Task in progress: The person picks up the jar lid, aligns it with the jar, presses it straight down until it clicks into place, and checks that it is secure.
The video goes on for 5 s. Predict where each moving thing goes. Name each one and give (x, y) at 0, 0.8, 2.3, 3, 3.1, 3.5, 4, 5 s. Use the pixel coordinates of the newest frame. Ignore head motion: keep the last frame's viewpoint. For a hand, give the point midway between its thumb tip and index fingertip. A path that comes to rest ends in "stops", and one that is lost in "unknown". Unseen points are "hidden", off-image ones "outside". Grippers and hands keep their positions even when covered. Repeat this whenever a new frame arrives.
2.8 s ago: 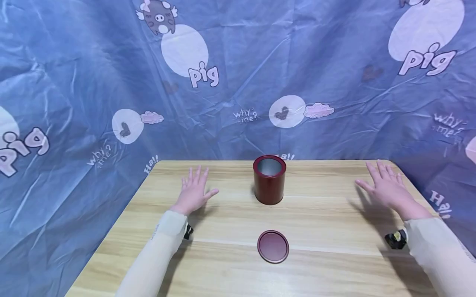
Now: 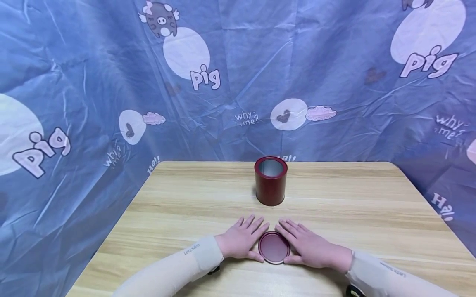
round dark red jar lid: (274, 248) (274, 249) (273, 246) (272, 216) (272, 212) (271, 191) (271, 168) (269, 165)
left hand: (272, 245) (272, 248) (271, 246) (269, 216) (268, 211) (269, 190) (269, 167) (267, 163)
right hand: (285, 247) (285, 249) (284, 247) (285, 216) (284, 211) (285, 191) (284, 167) (280, 163)

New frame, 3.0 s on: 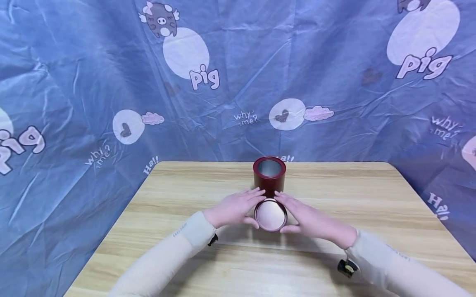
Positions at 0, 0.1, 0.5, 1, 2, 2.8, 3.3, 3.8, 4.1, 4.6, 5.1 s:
round dark red jar lid: (271, 215) (270, 211) (270, 190) (269, 168) stops
left hand: (267, 215) (267, 211) (267, 189) (267, 166) stops
right hand: (283, 215) (283, 210) (283, 190) (282, 167) (279, 163) stops

